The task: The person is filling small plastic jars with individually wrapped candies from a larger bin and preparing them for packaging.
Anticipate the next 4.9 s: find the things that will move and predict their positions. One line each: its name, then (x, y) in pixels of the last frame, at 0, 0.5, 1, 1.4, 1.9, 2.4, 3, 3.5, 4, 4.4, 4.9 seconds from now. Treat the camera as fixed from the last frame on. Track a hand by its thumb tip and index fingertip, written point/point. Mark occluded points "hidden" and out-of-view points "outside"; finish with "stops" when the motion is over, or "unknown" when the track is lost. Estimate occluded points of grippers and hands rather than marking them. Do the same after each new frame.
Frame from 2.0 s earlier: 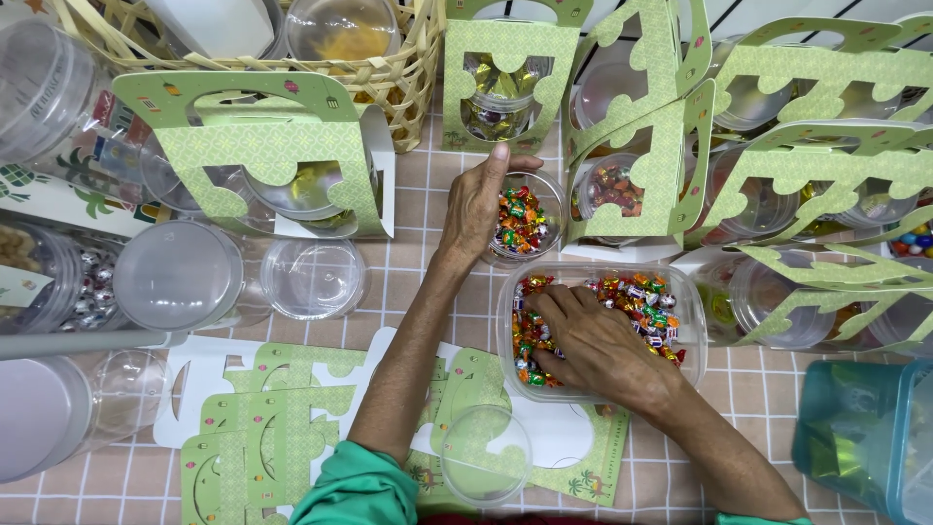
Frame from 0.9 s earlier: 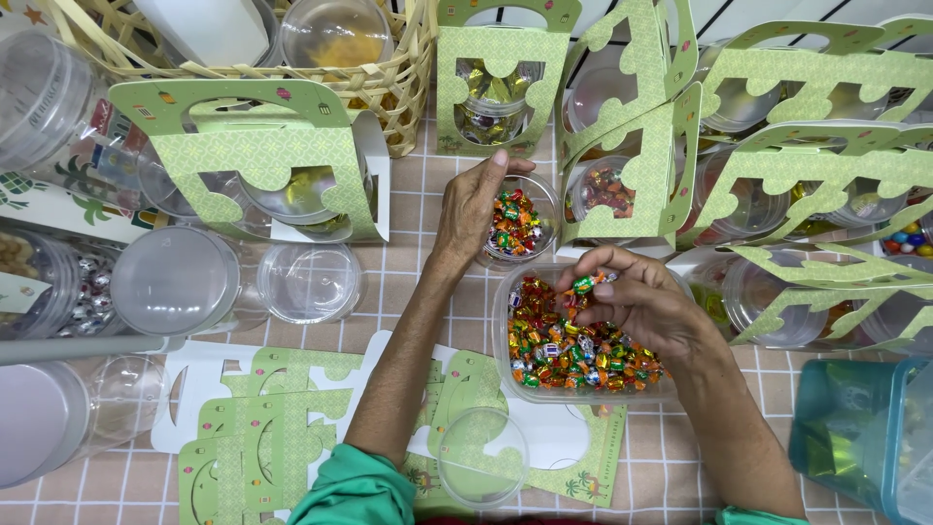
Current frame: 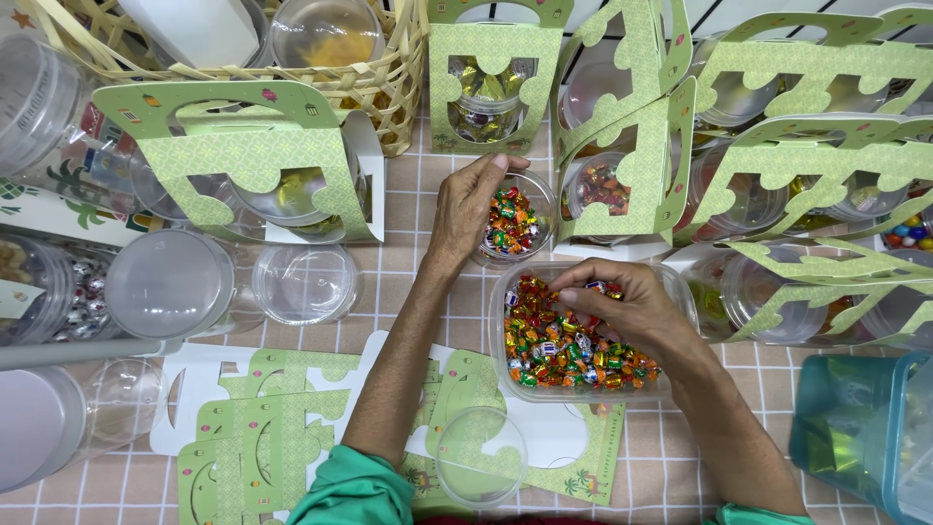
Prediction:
handful of wrapped candies: (598, 292) hidden hidden hidden (527, 223) hidden hidden hidden hidden hidden hidden
right hand: (571, 297)/(560, 290) (556, 309)/(529, 300) (552, 306)/(540, 298) (548, 308)/(538, 295) (540, 249)/(536, 242) (503, 206)/(491, 186) (505, 214)/(502, 219) (537, 308)/(513, 298) (526, 343)/(516, 296) (539, 339)/(525, 313) (554, 315)/(543, 311)

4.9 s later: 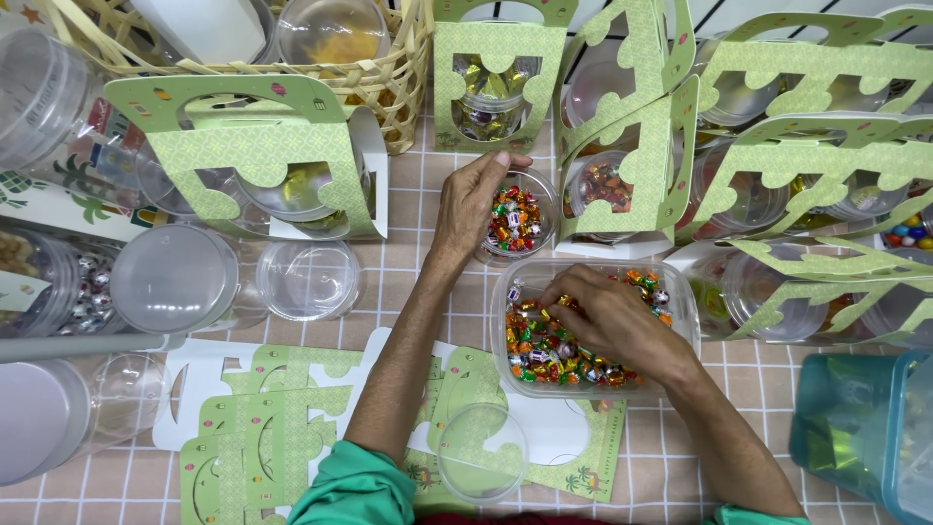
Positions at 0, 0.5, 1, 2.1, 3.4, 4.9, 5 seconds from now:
handful of wrapped candies: (563, 303) (581, 290) (578, 291) (601, 300) (573, 298) hidden hidden
right hand: (557, 312)/(546, 307) (574, 293)/(548, 276) (616, 256)/(554, 262) (588, 292)/(572, 284) (559, 306)/(542, 297) (543, 305)/(539, 302) (553, 303)/(544, 297)

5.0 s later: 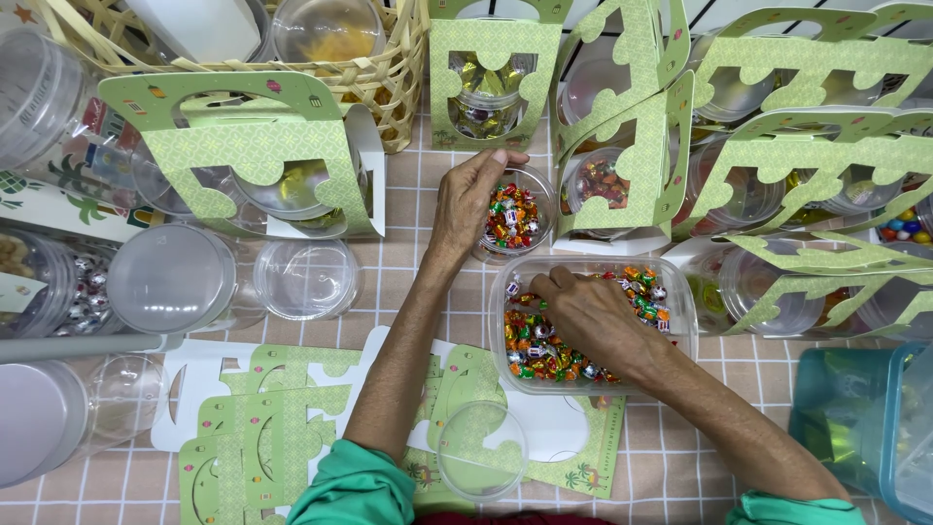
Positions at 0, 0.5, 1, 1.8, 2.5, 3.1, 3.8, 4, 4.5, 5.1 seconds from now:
handful of wrapped candies: hidden hidden hidden hidden hidden (570, 301) (588, 290) (591, 292) (596, 292) (588, 293)
right hand: (551, 300)/(542, 294) (563, 265)/(562, 265) (512, 225)/(501, 211) (539, 247)/(528, 259) (567, 340)/(540, 304) (566, 309)/(540, 292) (583, 299)/(554, 281) (606, 293)/(559, 278) (610, 275)/(557, 273) (580, 312)/(553, 283)

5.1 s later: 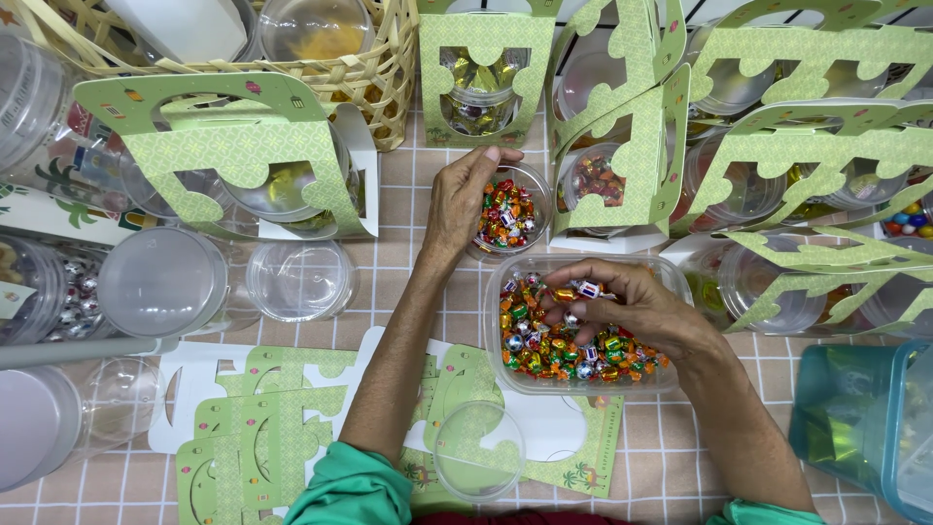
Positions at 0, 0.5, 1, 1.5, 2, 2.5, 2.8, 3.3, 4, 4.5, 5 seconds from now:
handful of wrapped candies: (583, 293) (598, 289) (600, 285) (584, 285) (509, 234) hidden hidden hidden hidden hidden hidden
left hand: (490, 148)/(519, 153) (490, 146)/(519, 152) (490, 148)/(519, 153) (490, 148)/(519, 153) (462, 141)/(520, 153) (468, 138)/(517, 149) (463, 143)/(518, 153) (471, 141)/(518, 153) (476, 143)/(517, 155) (483, 145)/(516, 154) (486, 148)/(518, 153)
right hand: (575, 313)/(548, 282) (610, 282)/(561, 264) (626, 245)/(564, 253) (573, 294)/(552, 283) (512, 233)/(490, 236) (491, 200)/(476, 187) (499, 204)/(484, 206) (505, 218)/(496, 231) (598, 313)/(593, 293) (551, 325)/(530, 291) (557, 345)/(531, 302)

